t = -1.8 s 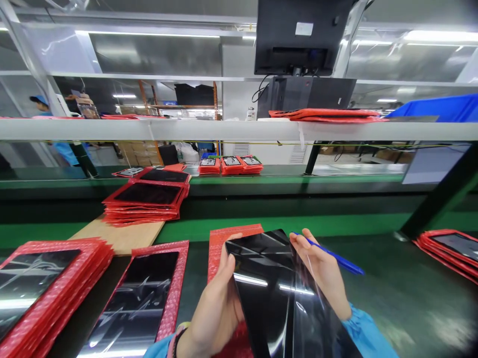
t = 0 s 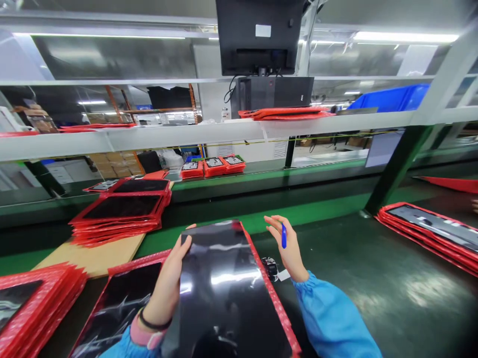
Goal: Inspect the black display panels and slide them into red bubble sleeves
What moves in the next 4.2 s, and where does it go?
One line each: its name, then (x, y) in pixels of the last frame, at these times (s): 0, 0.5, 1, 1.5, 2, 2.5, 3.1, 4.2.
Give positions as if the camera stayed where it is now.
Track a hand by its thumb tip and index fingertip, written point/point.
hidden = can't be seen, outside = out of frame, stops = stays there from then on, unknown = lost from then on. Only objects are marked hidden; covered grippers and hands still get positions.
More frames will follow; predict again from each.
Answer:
black display panel: (223, 296) (231, 289) (230, 283) (229, 274) (217, 281) (205, 295) (107, 327) (107, 312)
blue pen: (284, 236) (279, 254) (284, 255) (273, 288) (261, 304) (256, 308) (290, 281) (271, 280)
red bubble sleeve: (261, 283) (260, 282) (248, 288) (230, 296) (217, 297) (202, 304) (108, 331) (99, 315)
left hand: (194, 235)/(193, 227) (206, 238)/(206, 237) unknown
right hand: (267, 226)/(271, 220) (264, 254)/(261, 250) (271, 251)/(265, 245) (255, 284)/(250, 273) (248, 335)/(238, 327) (247, 348)/(237, 350) (267, 263)/(246, 271) (245, 283)/(258, 290)

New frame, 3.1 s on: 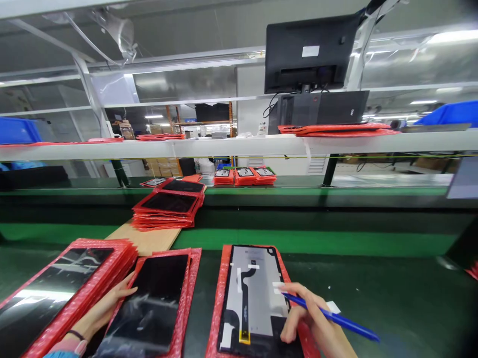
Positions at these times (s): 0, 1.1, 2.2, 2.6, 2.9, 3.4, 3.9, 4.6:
black display panel: (149, 303) (166, 286) stops
black display panel: (254, 298) (254, 298) (257, 290) (262, 276) (259, 266) (249, 260) (250, 263) (240, 256)
blue pen: (332, 317) (306, 309) (346, 317) (360, 308) (351, 301) (336, 300) (333, 309) (341, 307)
red bubble sleeve: (152, 306) (171, 284) stops
left hand: (142, 283)/(145, 268) (226, 288)/(226, 276) (239, 269)/(238, 245) (241, 250)/(234, 226) (237, 243)/(227, 220) (229, 240)/(213, 222) (232, 254)/(215, 231) (221, 251)/(200, 229)
right hand: (303, 287)/(278, 290) (275, 303)/(290, 316) (307, 287)/(296, 287) (314, 270)/(299, 261) (306, 275)/(299, 261) (298, 287)/(287, 263) (288, 269)/(286, 277) (291, 264)/(289, 271)

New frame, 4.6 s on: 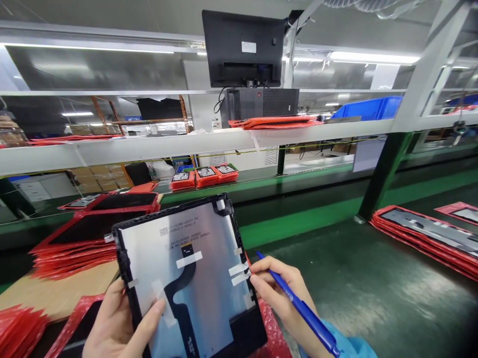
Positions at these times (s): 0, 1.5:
black display panel: (190, 283) (231, 269)
blue pen: (299, 304) (291, 296)
left hand: (162, 286)/(133, 262) (205, 304)/(217, 310)
right hand: (249, 273)/(249, 280) (269, 294)/(253, 247)

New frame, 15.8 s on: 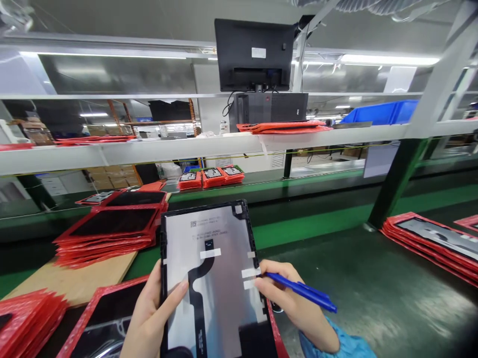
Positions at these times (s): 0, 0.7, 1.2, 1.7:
black display panel: (213, 283) (231, 282) (229, 272) (250, 275)
blue pen: (300, 290) (299, 276) (291, 297) (313, 300)
left hand: (191, 271)/(174, 246) (206, 301)/(230, 285) unknown
right hand: (254, 279)/(260, 285) (283, 266)/(251, 259) (271, 295)/(244, 262) (297, 294)/(258, 264)

